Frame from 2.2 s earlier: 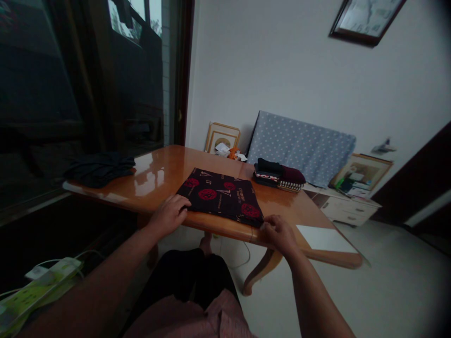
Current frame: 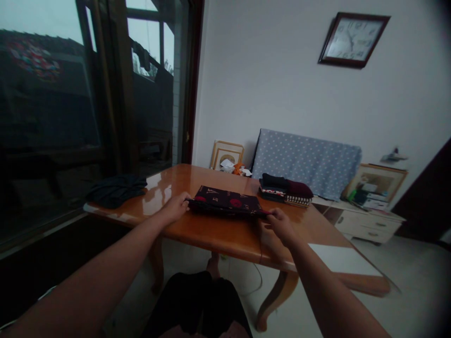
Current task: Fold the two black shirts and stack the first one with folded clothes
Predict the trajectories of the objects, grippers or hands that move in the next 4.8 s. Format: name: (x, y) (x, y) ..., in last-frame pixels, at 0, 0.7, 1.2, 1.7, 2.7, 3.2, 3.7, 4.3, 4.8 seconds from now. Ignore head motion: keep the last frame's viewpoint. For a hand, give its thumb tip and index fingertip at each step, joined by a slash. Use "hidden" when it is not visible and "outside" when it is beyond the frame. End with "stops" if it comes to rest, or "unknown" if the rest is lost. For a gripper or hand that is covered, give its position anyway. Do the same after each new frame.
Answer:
black shirt with red patterns: (227, 202) (235, 184) (235, 195) (228, 201) (222, 205) (222, 204) (220, 206) stops
left hand: (188, 204)/(191, 204) (197, 151)/(196, 148) (193, 150)/(191, 149) (201, 163)/(198, 163) (205, 190)/(206, 191) (208, 195)/(206, 192) (205, 197)/(204, 195) stops
right hand: (269, 217)/(267, 216) (290, 170)/(288, 166) (301, 175)/(300, 169) (270, 181)/(268, 179) unknown

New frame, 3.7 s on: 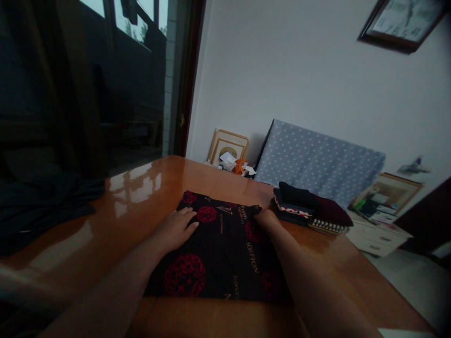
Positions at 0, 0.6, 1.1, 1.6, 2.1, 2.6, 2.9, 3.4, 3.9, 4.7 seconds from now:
left hand: (198, 223)/(197, 215) (201, 227)/(199, 214) (203, 229)/(199, 214) (202, 228)/(199, 214) (203, 228)/(199, 213) (204, 226)/(202, 212) (209, 238)/(206, 217) (208, 239)/(206, 216) unknown

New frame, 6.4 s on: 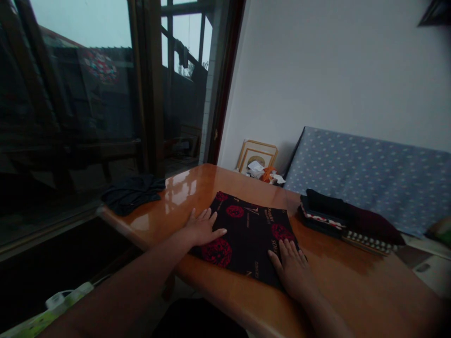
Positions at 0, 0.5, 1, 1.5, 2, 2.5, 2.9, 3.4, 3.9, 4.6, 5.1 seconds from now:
black shirt with red patterns: (245, 234) (245, 234) (245, 234) (245, 234) (245, 234) (245, 234) (245, 234) (245, 234) (245, 234) (245, 242) (242, 245)
left hand: (227, 230)/(217, 214) (240, 223)/(233, 211) (247, 214)/(240, 204) (260, 216)/(257, 207) (275, 221)/(269, 212) (286, 223)/(281, 213) (275, 213)/(272, 208) (239, 228)/(235, 213) (233, 237)/(228, 221) (226, 200)/(231, 191) (228, 202)/(228, 197)
right hand: (273, 257)/(280, 244) (271, 255)/(281, 242) (271, 252)/(281, 241) (273, 250)/(281, 241) (274, 249)/(282, 239) (274, 249)/(281, 239) (274, 249)/(281, 239) (271, 252)/(281, 240) (271, 254)/(280, 241) (282, 216)/(279, 207) (278, 217)/(275, 208)

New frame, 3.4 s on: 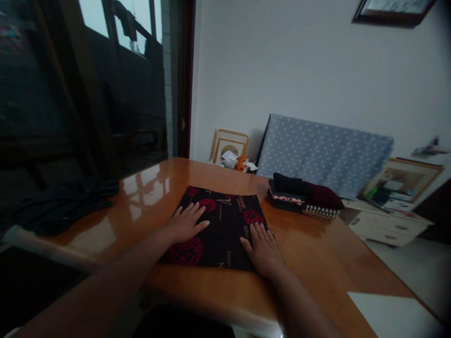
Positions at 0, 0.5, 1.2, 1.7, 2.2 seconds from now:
black shirt with red patterns: (219, 225) (219, 225) (220, 234) stops
left hand: (209, 223)/(206, 208) (202, 234)/(199, 217) (196, 195)/(200, 185) (198, 197)/(199, 191) (193, 195)/(198, 191)
right hand: (242, 240)/(252, 226) (242, 241)/(251, 227) (252, 203)/(250, 194) (249, 204)/(247, 196) (257, 202)/(255, 200)

